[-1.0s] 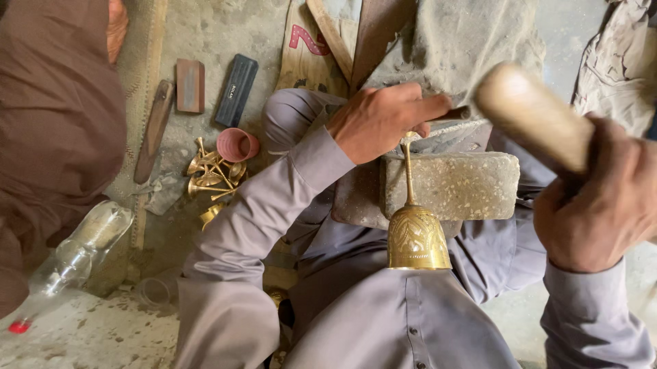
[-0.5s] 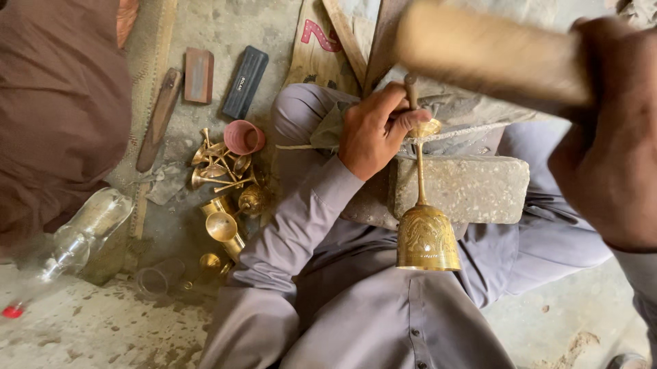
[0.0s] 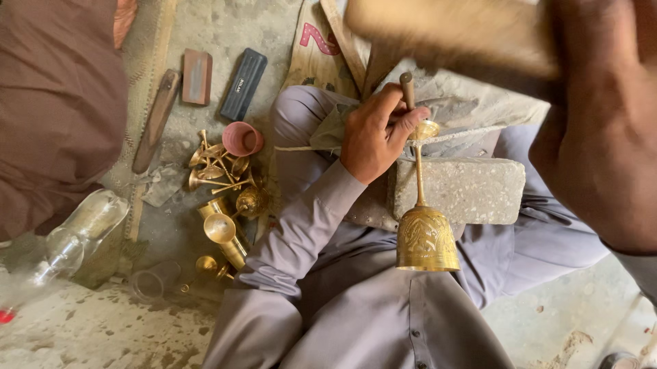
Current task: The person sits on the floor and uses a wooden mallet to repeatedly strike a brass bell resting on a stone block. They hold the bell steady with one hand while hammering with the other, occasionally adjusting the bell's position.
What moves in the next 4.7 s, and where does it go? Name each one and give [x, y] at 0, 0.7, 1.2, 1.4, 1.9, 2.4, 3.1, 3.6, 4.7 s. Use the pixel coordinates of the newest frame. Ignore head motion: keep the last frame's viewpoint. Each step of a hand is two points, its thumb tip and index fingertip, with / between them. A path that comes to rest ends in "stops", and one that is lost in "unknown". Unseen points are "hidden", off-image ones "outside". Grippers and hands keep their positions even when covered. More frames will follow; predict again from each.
wooden mallet: [472, 39] [640, 110] [596, 208] [553, 245] hidden hidden [465, 263] [566, 203] [612, 115]
metal chisel: [409, 95] [454, 109] [372, 123] [328, 157] [382, 252] [418, 266] [464, 103] [486, 122] [461, 97]
left hand: [424, 111]/[409, 101] [430, 123]/[449, 116] [387, 132]/[381, 129] [351, 162]/[343, 158] [392, 271]/[384, 248] [417, 271]/[424, 250] [453, 129]/[459, 101] [455, 118]/[475, 113] [458, 125]/[448, 97]
right hand: [578, 96]/[562, 45] [595, 176]/[620, 125] [572, 224]/[616, 208] [512, 248]/[556, 246] [447, 262]/[470, 221] [442, 276]/[455, 236] [462, 249]/[484, 217] [518, 238]/[544, 205] [608, 183]/outside

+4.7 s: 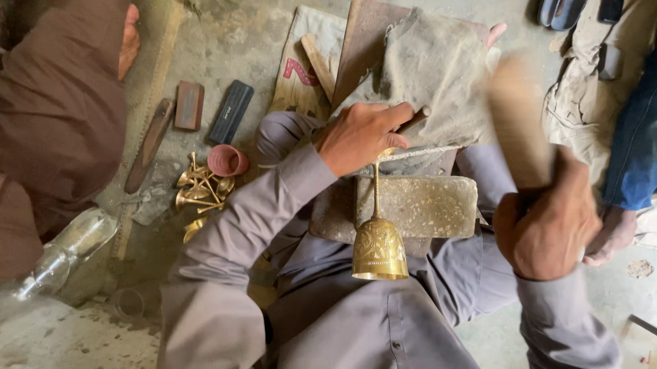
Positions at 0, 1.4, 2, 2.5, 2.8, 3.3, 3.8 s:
wooden mallet: [521, 133] [487, 188] [494, 197] [529, 193] [489, 163] [447, 111] [395, 92]
metal chisel: [412, 122] [433, 145] [433, 147] [422, 134] [420, 141] [381, 126] [367, 125]
left hand: [410, 145]/[402, 122] [414, 143]/[426, 138] [414, 144]/[426, 138] [409, 147]/[417, 127] [408, 138]/[425, 132] [389, 140]/[379, 124] [382, 133]/[366, 129]
right hand: [527, 189]/[556, 154] [501, 239]/[514, 203] [494, 248]/[511, 214] [502, 243]/[544, 209] [528, 209]/[526, 170] [526, 150]/[514, 113] [494, 121]/[496, 101]

